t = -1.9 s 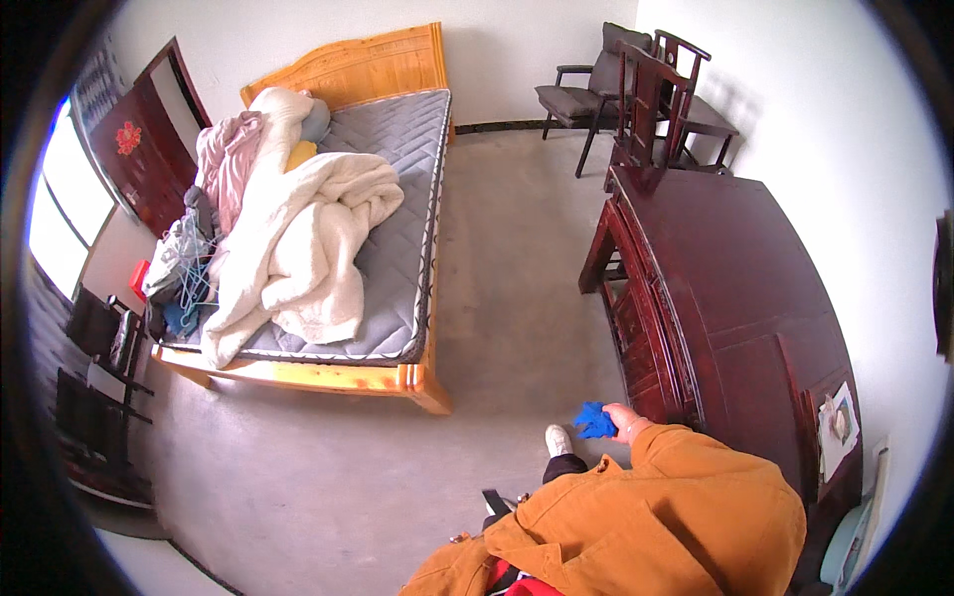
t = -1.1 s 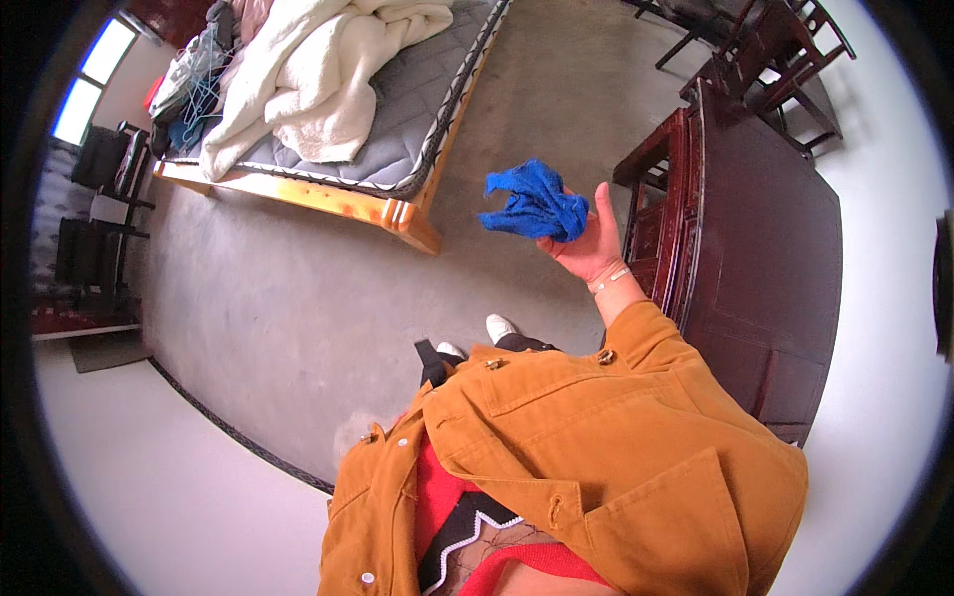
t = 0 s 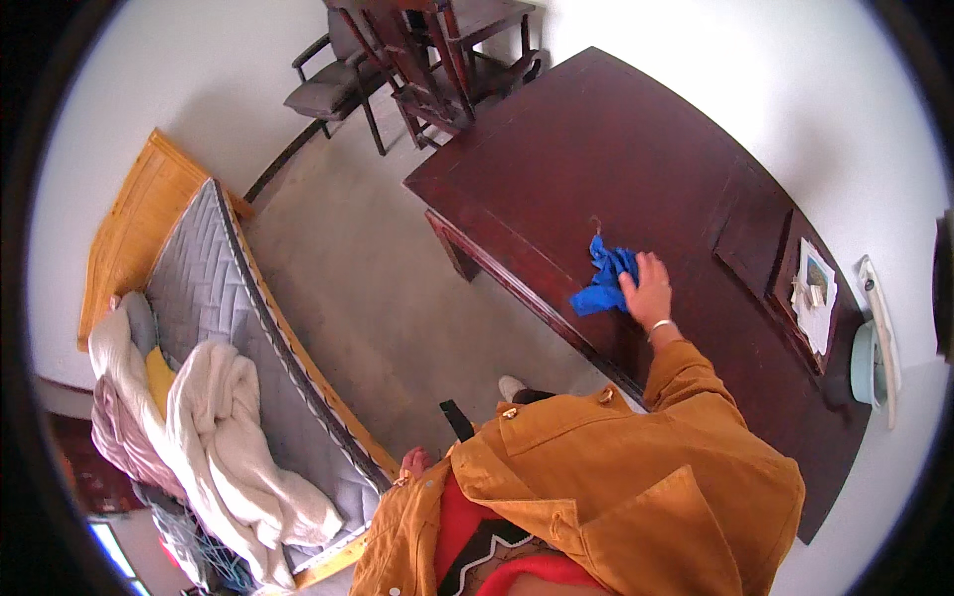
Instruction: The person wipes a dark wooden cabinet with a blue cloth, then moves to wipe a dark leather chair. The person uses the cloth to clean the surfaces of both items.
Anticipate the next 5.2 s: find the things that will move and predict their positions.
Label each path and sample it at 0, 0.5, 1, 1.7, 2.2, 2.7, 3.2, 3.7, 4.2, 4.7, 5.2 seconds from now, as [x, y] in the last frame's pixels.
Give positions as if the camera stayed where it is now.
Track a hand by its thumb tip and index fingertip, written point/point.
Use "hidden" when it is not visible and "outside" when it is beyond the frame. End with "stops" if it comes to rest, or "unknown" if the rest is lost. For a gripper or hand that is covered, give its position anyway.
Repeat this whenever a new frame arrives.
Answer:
blue cloth: [607, 277] [524, 221] [463, 193] [517, 151] [346, 122] [356, 57] [397, 45] [356, 75] [390, 57] [371, 80] [317, 56]
left hand: [425, 452]/[427, 451] [357, 402]/[361, 404] [313, 255]/[319, 257] [295, 272]/[299, 279] [278, 203]/[281, 208] [265, 204]/[269, 210] [262, 150]/[266, 154] [267, 155]/[271, 160] [264, 144]/[265, 150] [264, 142]/[266, 149] [256, 147]/[258, 153]
right hand: [620, 278]/[637, 256] [527, 229]/[551, 212] [465, 197]/[488, 183] [523, 152]/[537, 148] [354, 111]/[359, 116] [356, 57]/[369, 51] [396, 45]/[406, 39] [353, 78]/[362, 70] [401, 42]/[408, 40] [361, 89]/[374, 78] [313, 62]/[320, 56]

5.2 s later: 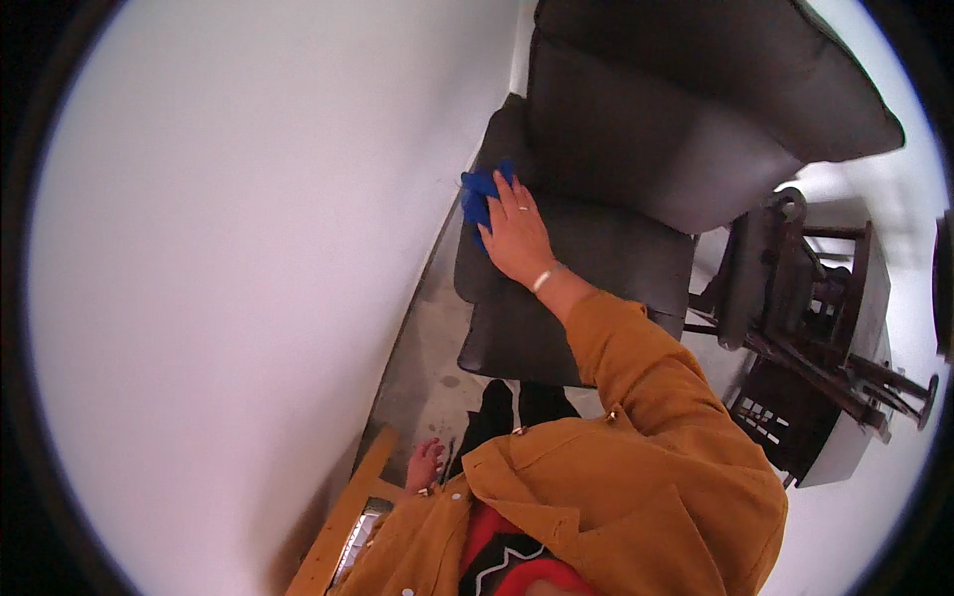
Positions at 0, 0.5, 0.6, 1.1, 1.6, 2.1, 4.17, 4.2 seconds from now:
blue cloth: [484, 194] [499, 131] [517, 210] [488, 148] [479, 192] [634, 247] outside outside
left hand: [433, 446]/[436, 443] [436, 457]/[440, 452] [439, 455]/[443, 452] [430, 473]/[432, 467] [412, 456]/[414, 451] [425, 304]/[411, 287] [504, 234]/[461, 192] [506, 234]/[462, 193]
right hand: [491, 224]/[499, 196] [491, 169]/[507, 135] [499, 240]/[520, 206] [473, 174]/[479, 149] [474, 231]/[474, 212] [675, 249]/[661, 241] outside outside

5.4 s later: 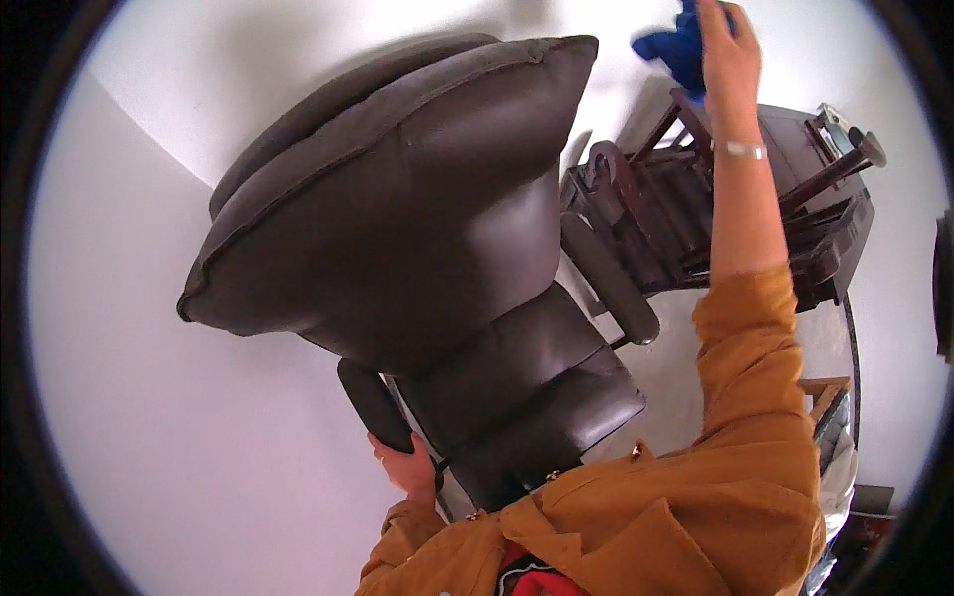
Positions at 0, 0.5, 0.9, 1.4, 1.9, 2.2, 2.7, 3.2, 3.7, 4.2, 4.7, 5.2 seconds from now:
blue cloth: [681, 48] [379, 179] [332, 264] [295, 218] [515, 195] [557, 140] [548, 185] [546, 255] [405, 279] [287, 296] [287, 347] [456, 366]
right hand: [690, 8]/[678, 8] [335, 212]/[333, 181] [339, 255]/[306, 257] [265, 255]/[254, 241] [496, 219]/[496, 207] [542, 154]/[559, 141] [531, 219]/[545, 201] [544, 270]/[554, 252] [360, 312]/[362, 292] [301, 316]/[282, 315] [302, 322]/[284, 319] [457, 372]/[444, 365]

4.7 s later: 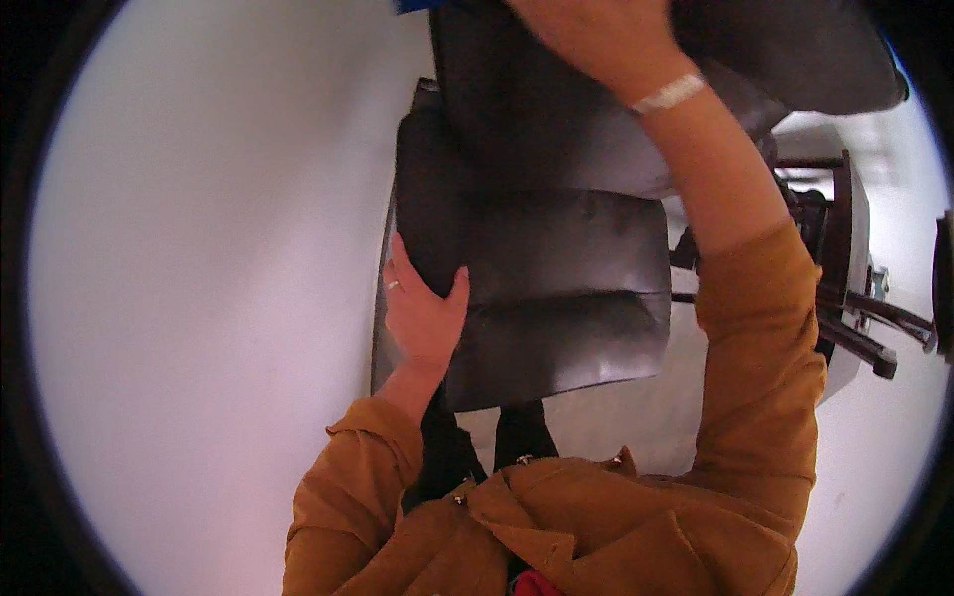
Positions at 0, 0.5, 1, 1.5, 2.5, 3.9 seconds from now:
blue cloth: [420, 6] [528, 213] [555, 149] [504, 124] [716, 142] [722, 138]
left hand: [459, 270]/[393, 234] [451, 271]/[386, 233] [440, 277]/[378, 241] [434, 276]/[374, 239] [433, 276]/[373, 239] [418, 272]/[363, 237]
right hand: outside [524, 221]/[515, 203] [539, 176]/[538, 154] [508, 157]/[498, 142] [691, 129]/[708, 123] [708, 129]/[731, 128]

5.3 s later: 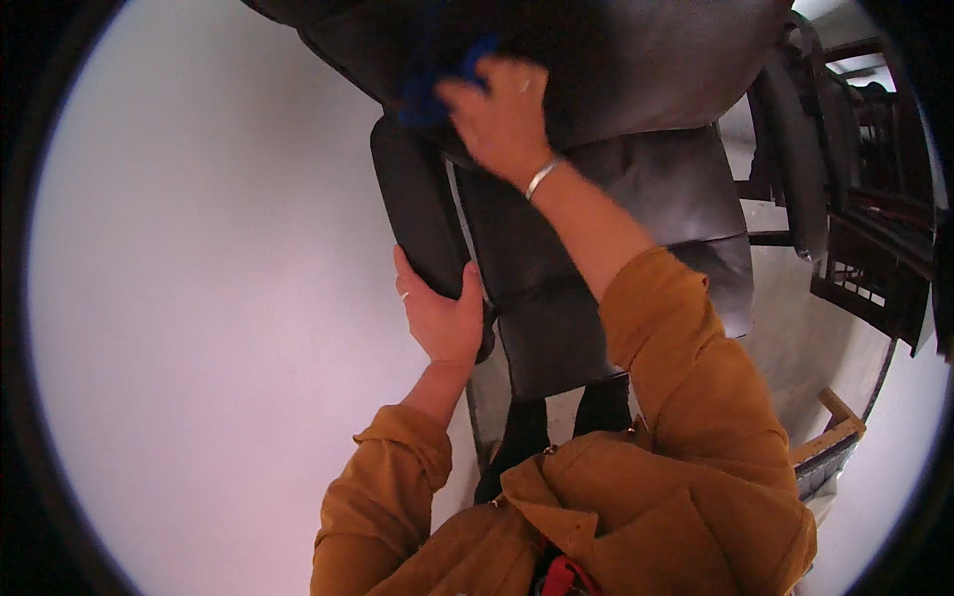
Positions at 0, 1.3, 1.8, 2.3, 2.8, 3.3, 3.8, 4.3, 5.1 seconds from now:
blue cloth: [444, 83] [699, 143] [678, 165] [554, 276] [505, 285] [584, 270] [514, 270] [716, 237] [605, 321]
left hand: [470, 268]/[395, 246] [442, 274]/[382, 254] [448, 276]/[386, 254] [464, 262]/[393, 242] [474, 257]/[397, 238] [464, 259]/[393, 241] [454, 258]/[387, 243] [438, 249]/[374, 234] [422, 233]/[362, 220]
right hand: [465, 120]/[447, 103] [690, 152]/[697, 146] [679, 179]/[687, 175] [559, 278]/[566, 270] [507, 282]/[503, 265] [589, 284]/[589, 273] [517, 268]/[521, 261] [708, 257]/[718, 245] [587, 331]/[590, 323]

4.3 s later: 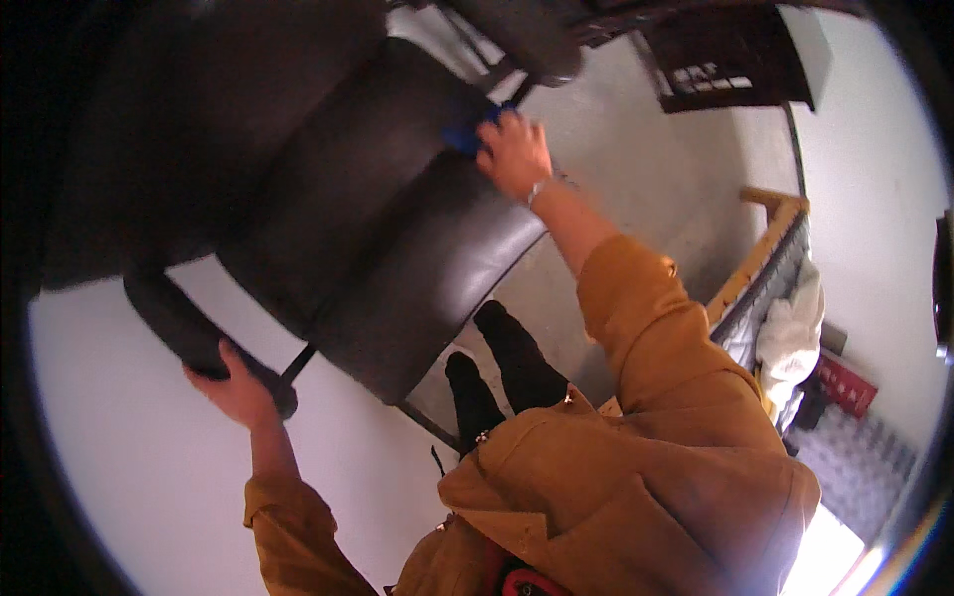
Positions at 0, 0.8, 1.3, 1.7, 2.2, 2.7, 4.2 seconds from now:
blue cloth: [480, 133] [413, 290] [512, 167] [536, 123] [529, 164] [457, 112] [356, 274]
left hand: [220, 341]/[185, 359] [206, 336]/[175, 354] [205, 337]/[175, 355] [206, 342]/[176, 363] [212, 351]/[180, 367] [214, 350]/[182, 367] [225, 321]/[184, 343]
right hand: [484, 157]/[487, 138] [399, 311]/[399, 302] [516, 194]/[519, 174] [538, 157]/[541, 149] [522, 193]/[518, 170] [452, 142]/[454, 124] [377, 297]/[380, 286]

